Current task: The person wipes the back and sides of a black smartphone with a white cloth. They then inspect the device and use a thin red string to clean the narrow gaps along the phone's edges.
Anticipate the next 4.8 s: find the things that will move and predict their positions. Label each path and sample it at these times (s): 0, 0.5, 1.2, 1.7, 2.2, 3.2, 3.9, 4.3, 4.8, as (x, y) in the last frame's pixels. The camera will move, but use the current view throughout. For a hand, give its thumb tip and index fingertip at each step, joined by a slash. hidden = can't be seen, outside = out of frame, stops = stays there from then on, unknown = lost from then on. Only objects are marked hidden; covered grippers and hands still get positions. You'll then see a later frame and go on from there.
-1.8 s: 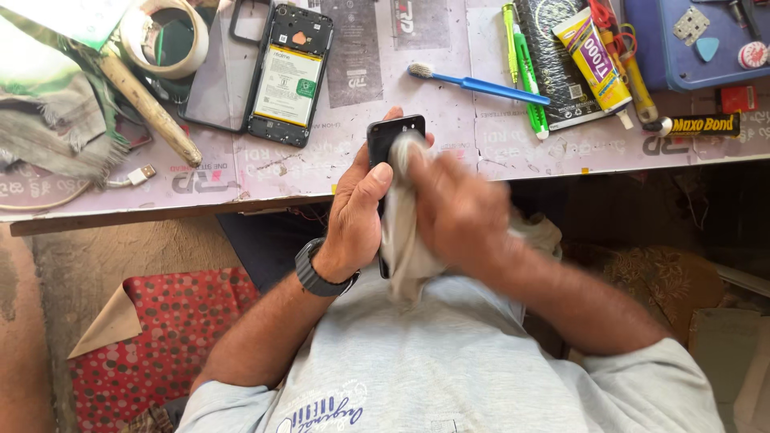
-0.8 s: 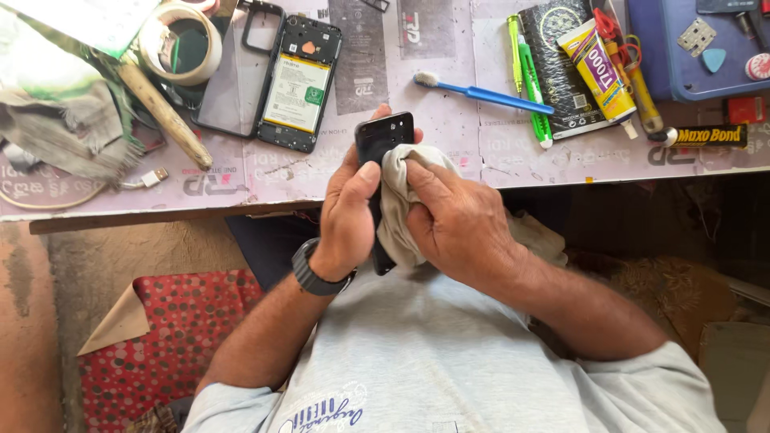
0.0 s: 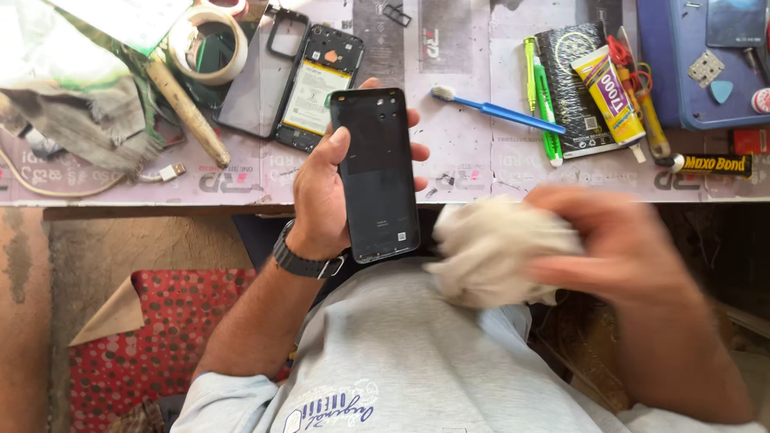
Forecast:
black phone back cover: (375, 174) (394, 198) (396, 202) (393, 195) (397, 193) (401, 189) (403, 184) (394, 181) (393, 179)
white cloth: (496, 250) (463, 167) (411, 177) (421, 183) (425, 204) (410, 201) (416, 197) (425, 213) (413, 205)
left hand: (340, 128)/(377, 83) (387, 171)/(407, 106) (388, 165)/(402, 108) (382, 162)/(399, 110) (387, 160)/(405, 115) (394, 153)/(418, 111) (374, 164)/(427, 107) (368, 158)/(405, 101) (363, 149)/(410, 92)
right hand: (504, 260)/(502, 232) (434, 222)/(414, 183) (412, 159)/(404, 135) (417, 174)/(409, 132) (423, 171)/(414, 145) (410, 156)/(409, 139) (414, 152)/(417, 133) (415, 146)/(416, 140) (401, 159)/(408, 142)

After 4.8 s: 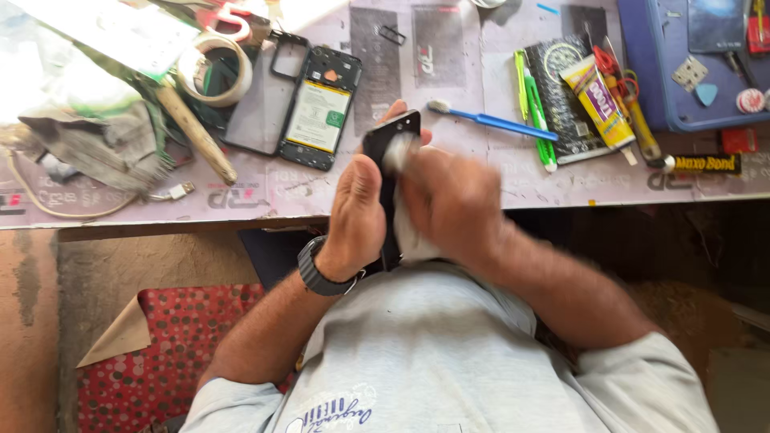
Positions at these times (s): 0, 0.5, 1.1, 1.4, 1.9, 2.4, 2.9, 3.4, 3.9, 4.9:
black phone back cover: (392, 186) (394, 188) (378, 158) (379, 146) (349, 158) (376, 187) (294, 207) (410, 155) (429, 125) (387, 120)
white cloth: (411, 210) (421, 154) (409, 234) (407, 256) (595, 338) (421, 274) stops
smartphone body with battery: (320, 107) (320, 107) (320, 107) (320, 107) (320, 107) (320, 107) (320, 107) (320, 107) (319, 89) (351, 134)
left hand: (363, 158)/(405, 105) (369, 164)/(396, 114) (328, 134)/(371, 74) (316, 125)/(386, 84) (297, 131)/(352, 92) (342, 175)/(350, 129) (220, 216)/(313, 158) (340, 211)/(305, 147) (353, 127)/(302, 101) (330, 125)/(331, 117)
right hand: (399, 168)/(406, 152) (417, 149)/(414, 133) (397, 200)/(398, 178) (413, 238)/(400, 219) (555, 307)/(540, 298) (403, 228)/(395, 194) (356, 277)/(371, 205) (413, 236)/(417, 155) (459, 175)/(428, 134) (385, 178)/(425, 103)

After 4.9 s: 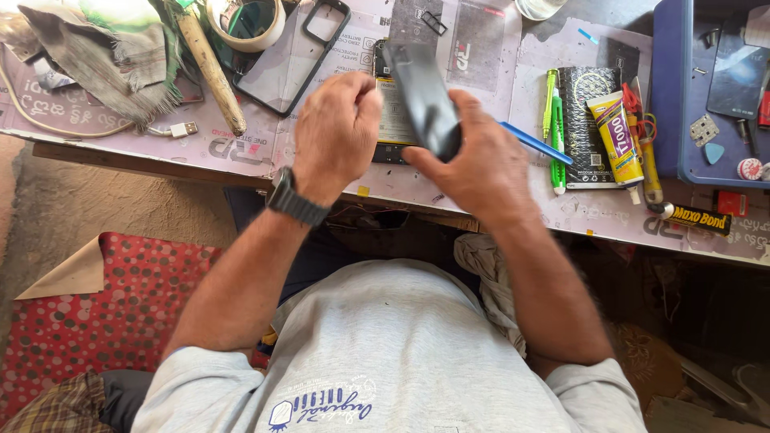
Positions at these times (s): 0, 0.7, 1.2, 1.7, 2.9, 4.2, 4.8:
black phone back cover: (425, 102) (400, 84) (401, 82) (403, 73) (427, 82) (411, 81) (475, 66)
smartphone body with battery: (392, 106) (405, 98) (414, 96) (403, 99) stops
left hand: (373, 93)/(373, 86) (386, 155)/(363, 109) (390, 158)/(367, 114) (334, 60)/(399, 41) (339, 54)/(413, 52) (363, 56)/(423, 46) (391, 65)/(419, 44)
right hand: (411, 157)/(462, 96) (387, 141)/(439, 84) (398, 125)/(443, 82) (436, 106)/(444, 74) (451, 132)/(454, 100) (438, 147)/(453, 95) (496, 129)/(498, 89)

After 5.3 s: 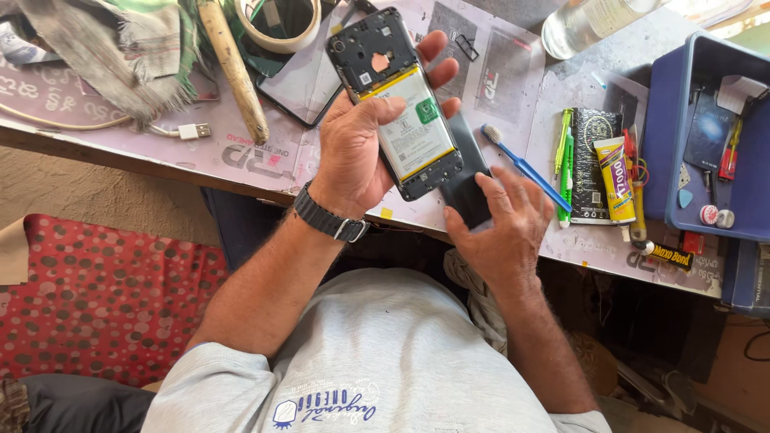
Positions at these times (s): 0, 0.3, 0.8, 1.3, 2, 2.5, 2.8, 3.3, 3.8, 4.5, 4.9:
black phone back cover: (463, 168) (464, 219) (464, 219) (464, 219) (465, 164) (507, 142) (526, 138) (544, 134) (491, 137) (456, 146) (475, 140)
smartphone body with battery: (395, 105) (420, 125) (430, 137) (430, 135) (376, 111) (436, 130) (484, 142) (495, 148) (462, 152) (446, 148) (453, 156)
left hand: (400, 107)/(411, 35) (426, 128)/(446, 62) (435, 142)/(463, 78) (434, 142)/(462, 77) (348, 97)/(386, 51) (406, 95)/(442, 75) (476, 138)/(474, 92) (472, 147)/(470, 100) (451, 115)/(472, 107) (419, 107)/(466, 108) (417, 110)/(460, 110)
right hand: (452, 209)/(483, 175) (480, 169)/(463, 161) (469, 172)/(459, 176) (468, 171)/(462, 177) (460, 207)/(488, 168) (545, 199)/(513, 144) (564, 176)/(517, 144) (583, 172)/(530, 145) (534, 189)/(492, 147) (453, 207)/(483, 154) (475, 204)/(498, 153)

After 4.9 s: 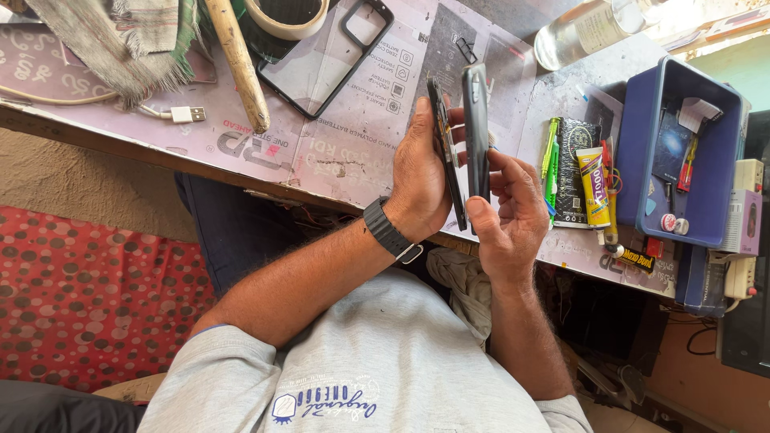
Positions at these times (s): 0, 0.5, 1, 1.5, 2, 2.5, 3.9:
black phone back cover: (476, 138) (459, 147) (463, 145) (477, 149) (478, 182) (449, 195) (453, 196)
smartphone body with battery: (448, 154) (445, 152) (456, 149) (472, 151) (472, 179) (442, 192) (444, 192)
left hand: (416, 106)/(457, 109) (423, 109)/(461, 109) (462, 127)/(479, 105) (489, 159)/(502, 90) (469, 188)/(476, 153) (406, 190)/(418, 167) (408, 190)/(421, 173)
right hand: (471, 200)/(493, 153) (453, 201)/(476, 156) (448, 207)/(480, 155) (477, 210)/(485, 173) (482, 214)/(501, 200) (461, 205)/(477, 196) (466, 218)/(475, 199)

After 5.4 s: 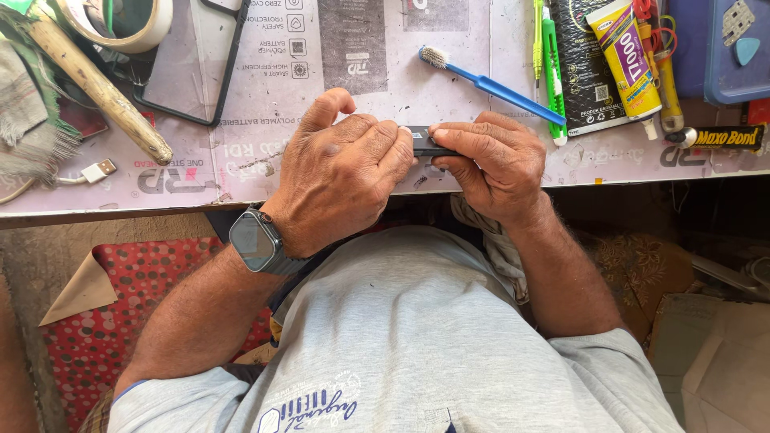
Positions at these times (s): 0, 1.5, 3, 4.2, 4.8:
black phone back cover: (419, 147) (391, 131) (409, 121) (370, 119) (416, 120)
smartphone body with battery: (419, 140) (390, 134) (409, 117) (370, 116) (416, 120)
left hand: (399, 151)/(404, 136) (421, 90)/(413, 96) (359, 126)/(357, 98) (350, 131)/(333, 92) (406, 149)/(399, 105)
right hand: (427, 161)/(438, 135) (443, 144)/(443, 120) (446, 128)/(452, 96) (392, 121)/(402, 104) (425, 135)/(436, 89)

